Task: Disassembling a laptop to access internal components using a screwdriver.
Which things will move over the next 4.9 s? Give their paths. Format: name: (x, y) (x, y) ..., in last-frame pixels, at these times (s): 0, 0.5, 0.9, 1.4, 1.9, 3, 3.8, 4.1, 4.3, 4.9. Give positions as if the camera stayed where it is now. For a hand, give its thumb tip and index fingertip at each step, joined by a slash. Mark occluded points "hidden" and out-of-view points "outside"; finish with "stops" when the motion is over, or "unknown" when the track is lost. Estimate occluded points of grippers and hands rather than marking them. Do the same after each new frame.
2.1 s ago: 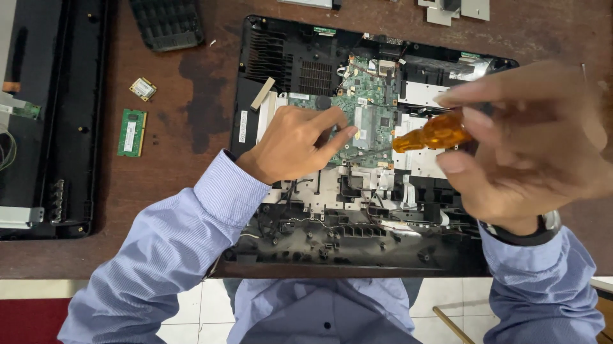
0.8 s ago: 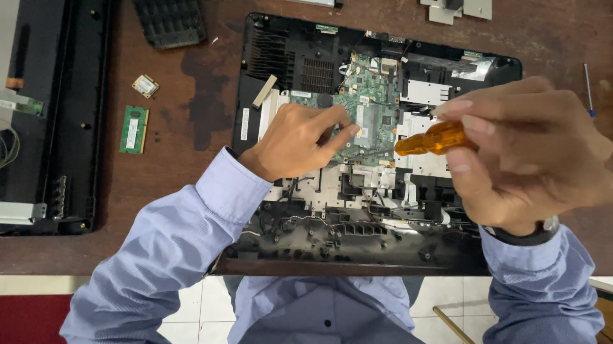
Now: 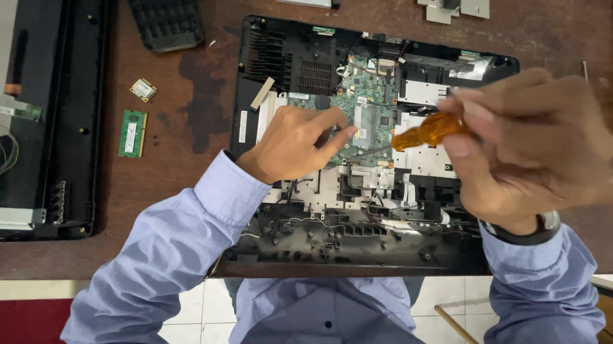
right hand: (450, 143)/(469, 124) (458, 133)/(466, 102) (457, 130)/(472, 128) (453, 134)/(468, 111) (467, 138)/(511, 116) (458, 154)/(458, 94) (485, 132)/(497, 121) (465, 149)/(472, 95) (443, 154)/(483, 124) (441, 138)/(464, 109)

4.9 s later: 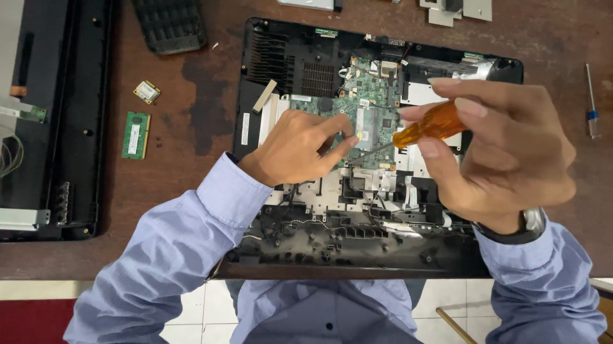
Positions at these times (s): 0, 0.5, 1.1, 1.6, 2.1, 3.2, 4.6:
screwdriver with translucent orange handle: (429, 126) (485, 111) (493, 96) (420, 116) (340, 134) (303, 140) (303, 163)
left hand: (352, 137)/(346, 138) (345, 148)/(351, 127) (332, 124)/(336, 122) (319, 126)/(336, 124) (291, 174)/(294, 173) (273, 167)/(291, 168) (259, 170)/(285, 173)
right hand: (439, 137)/(461, 108) (524, 102)/(563, 64) (526, 85)/(563, 52) (436, 121)/(487, 85) (342, 149)/(359, 112) (315, 157)/(324, 134) (332, 178)/(319, 159)

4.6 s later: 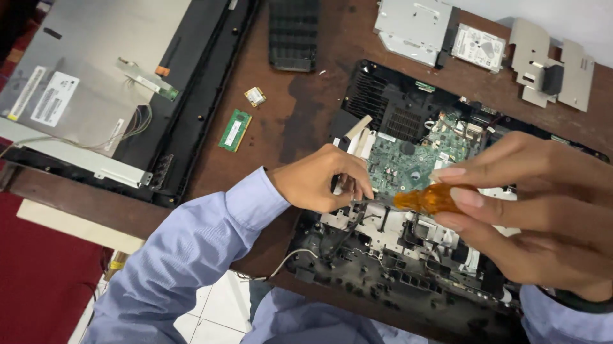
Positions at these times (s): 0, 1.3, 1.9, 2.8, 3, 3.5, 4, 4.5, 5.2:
screwdriver with translucent orange handle: (426, 201) (430, 194) (422, 190) (411, 192) (409, 187) (409, 190) (410, 186) (410, 187) (408, 192)
left hand: (344, 191)/(370, 201) (351, 193)/(369, 199) (352, 196)/(367, 199) (349, 197)/(365, 201) (348, 194)/(364, 198) (345, 188)/(367, 197) (349, 191)/(368, 194) (347, 190)/(366, 195) (353, 205)/(354, 193)
right hand: (446, 221)/(455, 202) (446, 201)/(459, 181) (442, 203)/(460, 186) (423, 205)/(437, 191) (435, 204)/(443, 176) (418, 211)/(432, 186) (435, 202)/(427, 188) (426, 191)/(428, 182) (421, 199)/(426, 187)

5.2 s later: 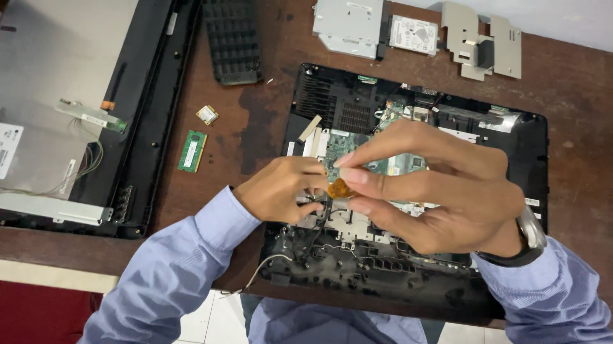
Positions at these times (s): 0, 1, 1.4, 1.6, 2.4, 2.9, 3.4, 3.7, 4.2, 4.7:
screwdriver with translucent orange handle: (337, 190) (348, 217) (339, 217) (336, 226) (352, 234) (343, 221) (344, 215) (343, 223) (340, 220) (338, 218)
left hand: (321, 205)/(318, 194) (327, 204)/(324, 200) (328, 200)/(325, 201) (328, 200)/(324, 199) (326, 198)/(327, 198) (317, 195)/(324, 195) (311, 190)/(325, 196) (312, 190)/(326, 193) (318, 196)/(325, 195) (316, 194)/(324, 193)
right hand: (351, 195)/(352, 183) (359, 208)/(362, 188) (350, 212)/(355, 189) (342, 224)/(346, 212) (360, 242)/(367, 225) (364, 231)/(359, 204) (367, 222)/(365, 217) (363, 234)/(355, 214) (369, 241)/(351, 218) (363, 240)/(355, 216)

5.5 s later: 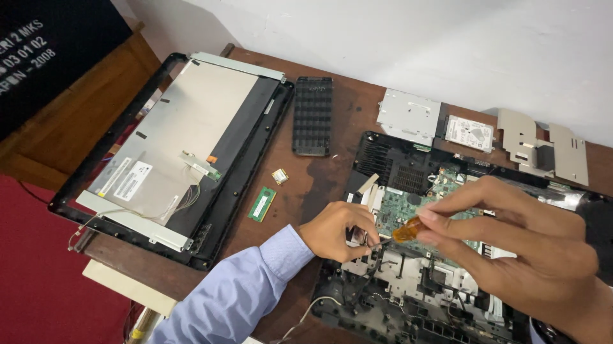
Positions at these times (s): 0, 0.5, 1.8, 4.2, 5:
screwdriver with translucent orange handle: (406, 231) (403, 225) (406, 225) (426, 228) (420, 236)
right hand: (433, 250)/(427, 225) (416, 229)/(410, 219) (425, 247)/(413, 206) (446, 233)/(435, 207) (450, 232)/(429, 206)

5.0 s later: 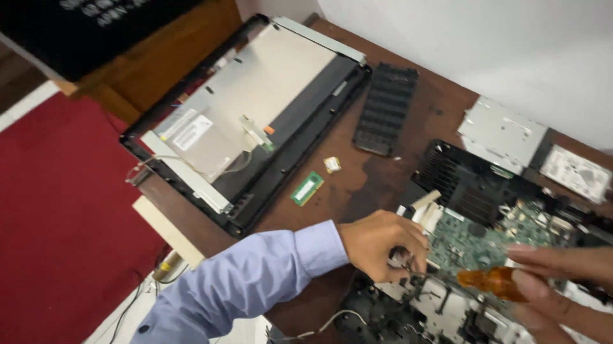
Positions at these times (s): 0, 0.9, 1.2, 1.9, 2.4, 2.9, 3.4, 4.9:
screwdriver with translucent orange handle: (487, 280) (495, 282) (480, 285) (497, 274) (489, 279) (493, 276) (491, 276) (494, 267)
left hand: (411, 268)/(420, 275) (405, 269)/(424, 276) (397, 267)/(423, 273) (403, 268)/(425, 272) (401, 266)/(426, 270) (404, 268)/(424, 272) (404, 266)/(424, 270) (411, 263)/(432, 271)
right hand: (529, 289)/(508, 250) (518, 332)/(525, 287) (512, 337)/(514, 289) (525, 306)/(526, 264) (511, 317)/(513, 275) (522, 314)/(522, 270) (509, 308)/(517, 266) (507, 297)/(514, 258)

